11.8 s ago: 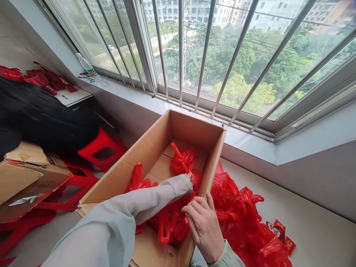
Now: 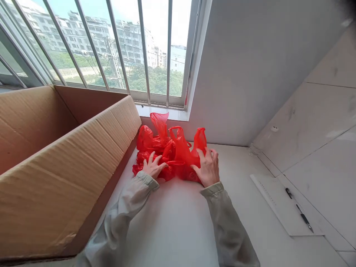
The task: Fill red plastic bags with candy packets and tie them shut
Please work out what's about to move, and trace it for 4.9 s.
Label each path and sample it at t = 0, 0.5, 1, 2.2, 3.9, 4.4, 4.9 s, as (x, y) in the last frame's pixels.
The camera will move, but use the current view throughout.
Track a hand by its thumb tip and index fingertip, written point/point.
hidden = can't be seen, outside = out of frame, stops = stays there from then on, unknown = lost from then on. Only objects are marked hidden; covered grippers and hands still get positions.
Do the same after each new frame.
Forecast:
red plastic bag: (188, 156) (196, 163) (196, 176) (202, 147) stops
red plastic bag with candy packets: (149, 171) (145, 174) (135, 177) (158, 180) (168, 182) (171, 184) (173, 199)
left hand: (161, 178)/(165, 167) (161, 168)/(160, 160) (174, 171)/(173, 157) (147, 182)/(146, 178) (160, 168)/(163, 172) (159, 182)/(161, 161) (154, 218)/(141, 224)
right hand: (194, 164)/(195, 155) (205, 186)/(203, 189) (207, 200)/(200, 199) (204, 137)/(205, 142) (183, 175)/(176, 173) (188, 182)/(186, 178) (214, 167)/(221, 158)

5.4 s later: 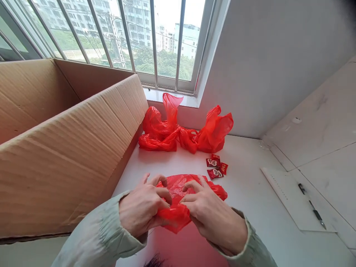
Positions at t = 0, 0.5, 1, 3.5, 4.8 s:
red plastic bag with candy packets: (181, 197) (175, 195) (193, 185) (184, 187) (186, 188)
left hand: (173, 220)/(164, 230) (150, 215)/(149, 244) (174, 215)/(180, 228) (158, 220)/(178, 224) (173, 229)/(172, 234)
right hand: (193, 210)/(185, 224) (207, 201)/(199, 172) (237, 193)/(222, 182) (208, 202)/(202, 171) (220, 182)/(211, 175)

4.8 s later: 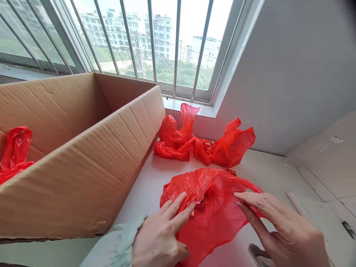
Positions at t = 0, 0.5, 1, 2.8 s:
red plastic bag with candy packets: (206, 208) hidden hidden (180, 140)
red plastic bag: (172, 151) (166, 149) (200, 151) (214, 187)
right hand: (245, 207)/(234, 197) (174, 157)/(170, 152) (210, 147)/(209, 147) (243, 181)/(246, 185)

